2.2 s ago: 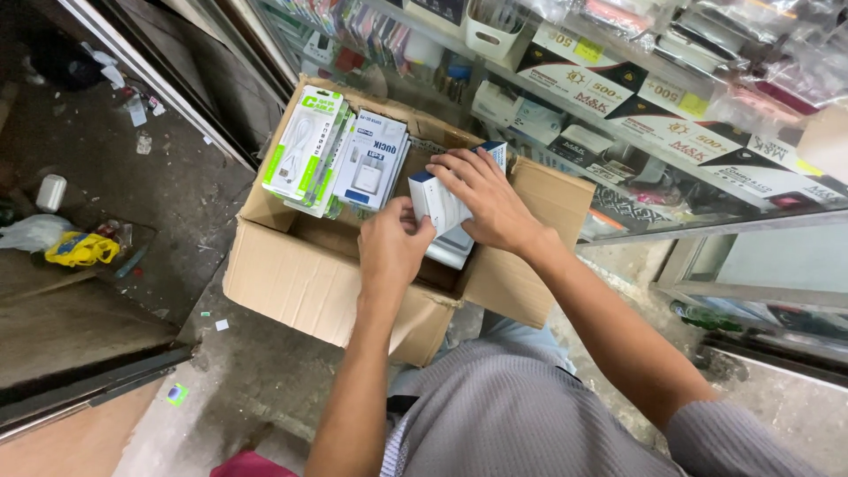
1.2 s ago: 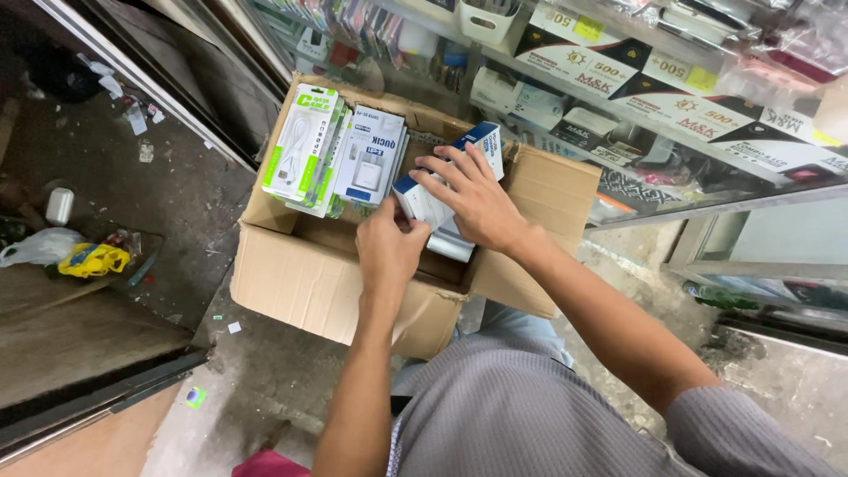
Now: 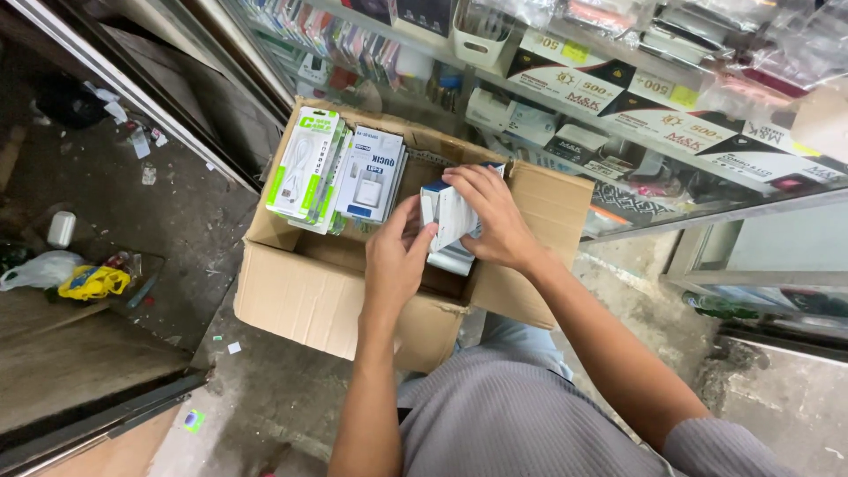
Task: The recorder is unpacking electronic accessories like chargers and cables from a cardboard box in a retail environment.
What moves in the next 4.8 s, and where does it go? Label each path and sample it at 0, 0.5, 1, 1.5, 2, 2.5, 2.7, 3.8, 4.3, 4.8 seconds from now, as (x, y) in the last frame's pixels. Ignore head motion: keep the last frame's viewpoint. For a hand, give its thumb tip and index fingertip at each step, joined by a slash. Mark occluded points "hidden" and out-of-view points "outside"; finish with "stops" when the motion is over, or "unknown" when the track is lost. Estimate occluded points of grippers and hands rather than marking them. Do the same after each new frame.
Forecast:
white and blue charger box: (452, 209) (444, 210) (454, 214) (454, 238) (503, 233) (529, 220) (541, 220) (551, 236) (556, 220) (553, 214)
left hand: (434, 226)/(421, 196) (419, 227)/(406, 188) (424, 239)/(433, 214) (438, 267)/(454, 255) (481, 279)/(489, 270) (496, 269)/(491, 257) (502, 274)/(498, 257) (520, 286)/(519, 264) (511, 303)/(514, 289) (507, 285)/(488, 260)
right hand: (465, 233)/(447, 177) (460, 233)/(438, 179) (462, 236)/(466, 179) (522, 201)/(492, 211) (532, 215)/(503, 205) (562, 225)/(539, 195) (574, 237)/(550, 202) (596, 227)/(538, 207) (605, 182)/(537, 168) (614, 195)/(545, 172)

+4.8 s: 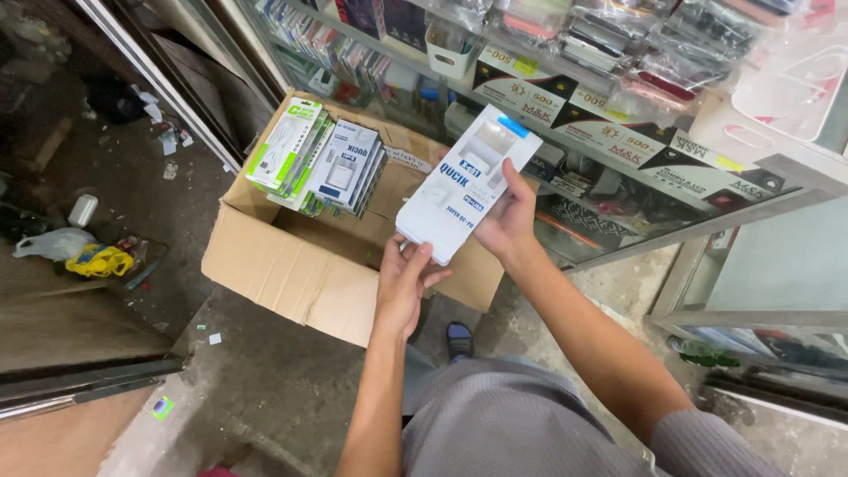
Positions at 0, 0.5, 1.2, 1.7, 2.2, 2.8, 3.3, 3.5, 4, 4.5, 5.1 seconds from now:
white and blue charger box: (468, 183) (471, 181) (501, 171) (498, 175) (491, 184) (468, 172) (459, 164) (466, 171) (470, 188) (469, 171) (466, 160)
white plastic tray: hidden (421, 254) (425, 248) (426, 248) (422, 250) (430, 269) (436, 278) (444, 285) (456, 294) (452, 284) (449, 278)
coiled white USB cable: hidden (426, 250) (422, 255) (420, 254) (417, 256) (425, 279) (435, 288) (442, 294) (456, 306) (453, 296) (447, 296)
left hand: (425, 246)/(417, 228) (421, 247)/(418, 233) (415, 254)/(412, 240) (419, 255)/(411, 242) (414, 254)/(408, 241) (429, 235)/(425, 210) (432, 240)/(426, 214) (439, 248)/(422, 215) (454, 257)/(430, 217) (449, 246)/(424, 211) (443, 245)/(428, 218)
right hand: (511, 161)/(462, 145) (495, 162)/(449, 160) (526, 159)/(505, 150) (530, 157)/(503, 150) (522, 163)/(492, 160) (484, 151)/(465, 157) (454, 257)/(453, 196) (471, 258)/(462, 218) (476, 261)/(468, 237) (465, 252)/(479, 197) (463, 237)/(482, 186)

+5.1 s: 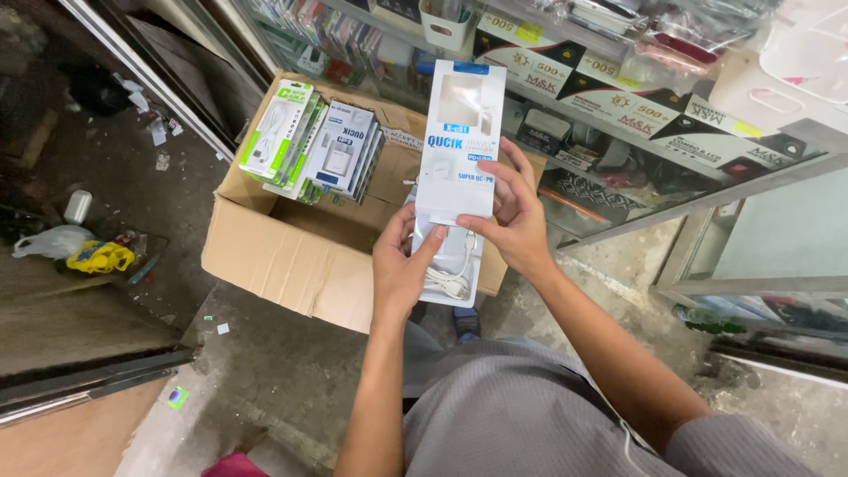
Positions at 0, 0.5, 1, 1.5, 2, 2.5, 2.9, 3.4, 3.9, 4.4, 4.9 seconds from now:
white and blue charger box: (461, 139) (464, 116) (444, 124) (437, 124) (445, 123) (449, 126) (441, 132) (450, 130) (466, 126) (464, 127) (470, 133)
white plastic tray: (448, 264) (443, 249) (418, 215) (441, 196) (450, 191) (451, 195) (445, 201) (443, 204) (453, 214) (448, 192) (454, 204)
coiled white USB cable: (447, 282) (437, 284) (426, 256) (450, 241) (462, 234) (455, 238) (441, 233) (437, 234) (431, 194) (448, 209) (460, 220)
white charger plug: hidden (446, 213) (409, 182) (434, 165) (442, 163) (437, 170) (430, 177) (432, 178) (441, 166) (432, 170) (449, 172)
left hand: (440, 230)/(424, 202) (437, 236)/(421, 209) (406, 208)/(388, 185) (430, 190)/(401, 159) (451, 242)/(459, 217) (458, 246)/(452, 229) (450, 240)/(444, 227) (440, 239)/(438, 227) (438, 213)/(432, 194) (456, 220)/(450, 198) (447, 194)/(446, 180)
right hand: (461, 221)/(479, 166) (479, 168)/(504, 130) (458, 213)/(464, 164) (459, 198)/(459, 177) (470, 189)/(468, 169) (475, 192)/(469, 170) (470, 196)/(463, 175) (471, 196)/(470, 172) (477, 190)/(475, 171) (465, 205)/(477, 168) (471, 201)/(471, 177)

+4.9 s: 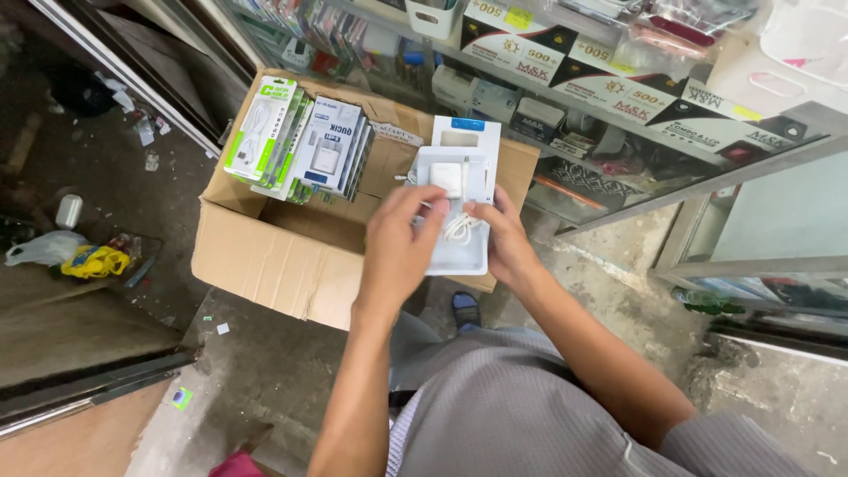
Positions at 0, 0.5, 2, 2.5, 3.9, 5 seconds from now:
white and blue charger box: (468, 136) (466, 136) (406, 132) (408, 126) (371, 138) (373, 141)
white plastic tray: (453, 211) (453, 212) (412, 202) (406, 198) (395, 221) (373, 212)
coiled white USB cable: (460, 227) hidden (420, 205) (412, 204) (398, 213) (371, 209)
white charger plug: (447, 178) (436, 184) (394, 205) (371, 191) (366, 172) (372, 178)
left hand: (444, 207)/(443, 191) (452, 196)/(419, 175) (388, 209)/(385, 193) (389, 212)/(368, 158) (374, 195)/(367, 148) (352, 185)/(346, 170)
right hand: (471, 208)/(470, 181) (451, 216)/(476, 172) (417, 188)/(415, 179) (413, 184)/(412, 176) (400, 192)/(398, 178) (383, 193)/(389, 179)

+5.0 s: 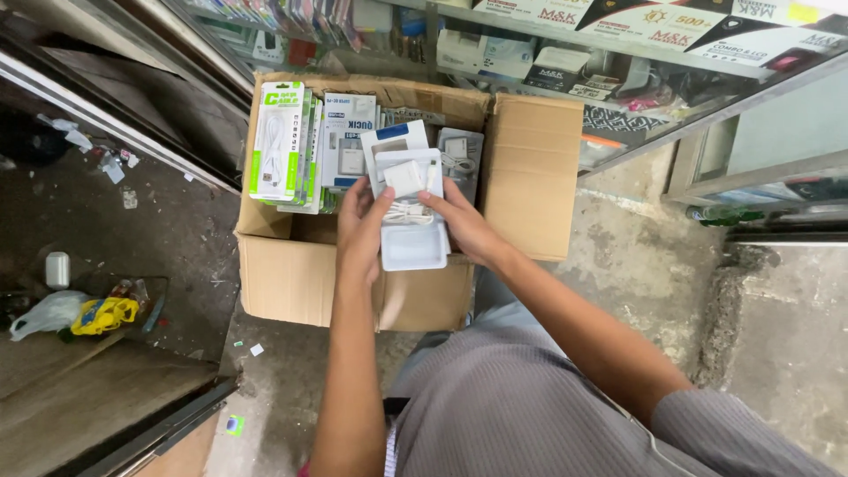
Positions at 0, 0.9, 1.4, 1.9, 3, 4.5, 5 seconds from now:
white plastic tray: (412, 215) (402, 197) (407, 182) (404, 181) (398, 184) stops
coiled white USB cable: (409, 212) (399, 191) (401, 182) (401, 171) (394, 172) (389, 167) (389, 167)
white charger plug: (404, 179) (403, 172) (411, 162) (409, 158) (404, 157) (404, 156) (398, 149)
left hand: (388, 191)/(370, 175) (396, 193)/(373, 169) (406, 189)/(378, 165) (396, 206)/(376, 173) (401, 210)/(395, 209) (399, 207)/(399, 206) (389, 203)/(387, 219)
right hand: (423, 193)/(418, 175) (405, 201)/(415, 180) (417, 188)/(422, 167) (410, 182)/(429, 166) (425, 186)/(413, 172) (425, 159)/(414, 136) (390, 163)/(390, 143)

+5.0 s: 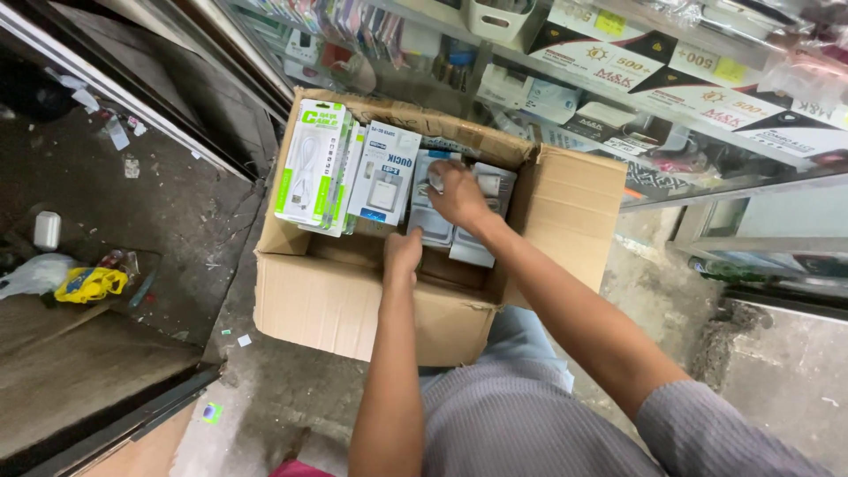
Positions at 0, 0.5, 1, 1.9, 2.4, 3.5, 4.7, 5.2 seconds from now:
white charger plug: (439, 175) hidden hidden (462, 191) stops
white and blue charger box: (386, 174) (381, 171) (399, 170) (561, 251) (645, 314) (651, 292) (640, 261) (615, 248)
left hand: (419, 227)/(412, 240) (380, 215)/(351, 207) (401, 218)/(390, 215) (563, 297)/(527, 267) (625, 348)/(658, 312) (648, 351)/(615, 335) (593, 337)/(567, 312) (566, 325)/(539, 292)
right hand: (429, 189)/(432, 168) (396, 189)/(414, 178) (419, 192)/(422, 182) (539, 303)/(590, 202) (615, 342)/(599, 249) (668, 250)/(588, 246) (643, 248)/(607, 219) (617, 234)/(591, 209)

